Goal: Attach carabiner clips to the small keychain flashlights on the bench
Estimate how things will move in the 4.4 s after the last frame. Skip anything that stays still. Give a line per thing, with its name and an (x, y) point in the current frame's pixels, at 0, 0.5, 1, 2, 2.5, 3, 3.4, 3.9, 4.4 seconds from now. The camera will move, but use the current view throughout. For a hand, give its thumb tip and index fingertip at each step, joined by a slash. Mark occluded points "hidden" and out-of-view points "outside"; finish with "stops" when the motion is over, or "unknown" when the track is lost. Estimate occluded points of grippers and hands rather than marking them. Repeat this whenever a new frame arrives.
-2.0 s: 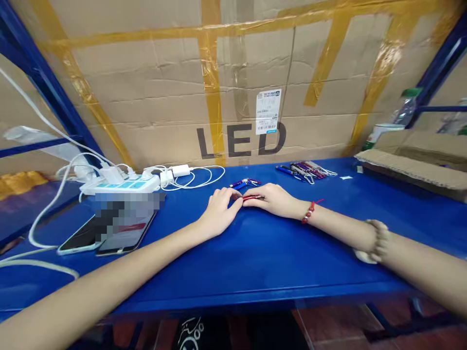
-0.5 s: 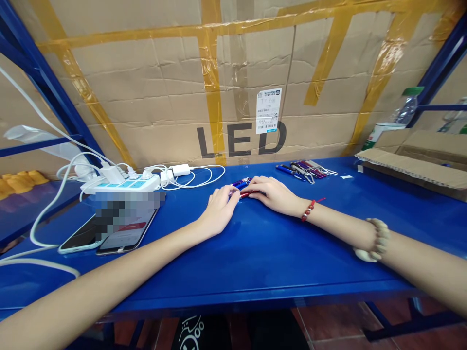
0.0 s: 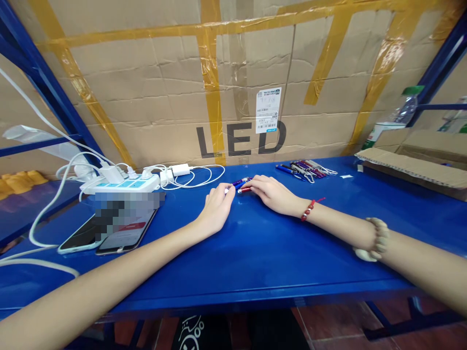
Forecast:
right hand: (250, 187)/(241, 190) (243, 199)/(240, 197) stops

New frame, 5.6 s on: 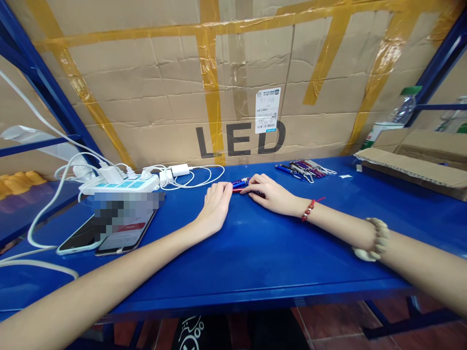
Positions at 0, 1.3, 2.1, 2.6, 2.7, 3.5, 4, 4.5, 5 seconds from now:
blue keychain flashlight: (284, 169) (284, 169) (281, 171) (270, 182) (268, 182) (265, 183) (260, 182) (255, 182) (255, 181)
right hand: (250, 194)/(240, 195) (260, 183)/(271, 172) (263, 181)/(276, 173) (262, 182)/(261, 174) (261, 182)/(259, 174) (263, 184)/(260, 175) (260, 184)/(260, 182) (256, 184)/(256, 182) (255, 183)/(256, 180)

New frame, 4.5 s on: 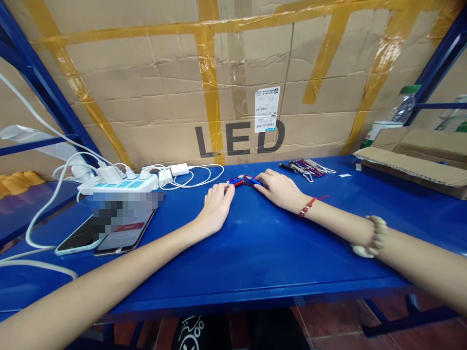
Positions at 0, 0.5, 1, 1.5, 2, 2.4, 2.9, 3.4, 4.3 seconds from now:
blue keychain flashlight: (254, 181) (254, 180) (253, 181) (254, 180) (251, 185) (250, 189) (250, 192) stops
right hand: (256, 184)/(256, 181) (255, 183)/(255, 179) (253, 185)/(252, 181) (254, 182)/(248, 181) (247, 185)/(240, 185) (244, 194)/(234, 189) (243, 196)/(236, 192) (242, 202)/(238, 197) (242, 198)/(238, 195)

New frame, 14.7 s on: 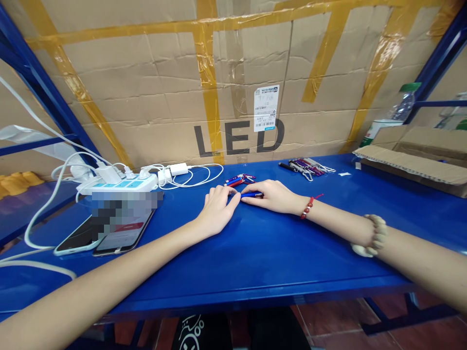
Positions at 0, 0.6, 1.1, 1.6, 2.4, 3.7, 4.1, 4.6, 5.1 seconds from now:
left hand: (240, 193)/(239, 196) (240, 193)/(239, 196) (240, 193)/(239, 196) (240, 193)/(239, 196) (240, 195)/(239, 196) (241, 204)/(240, 199) (242, 204)/(240, 199) (241, 204)/(240, 199) (241, 200)/(238, 197)

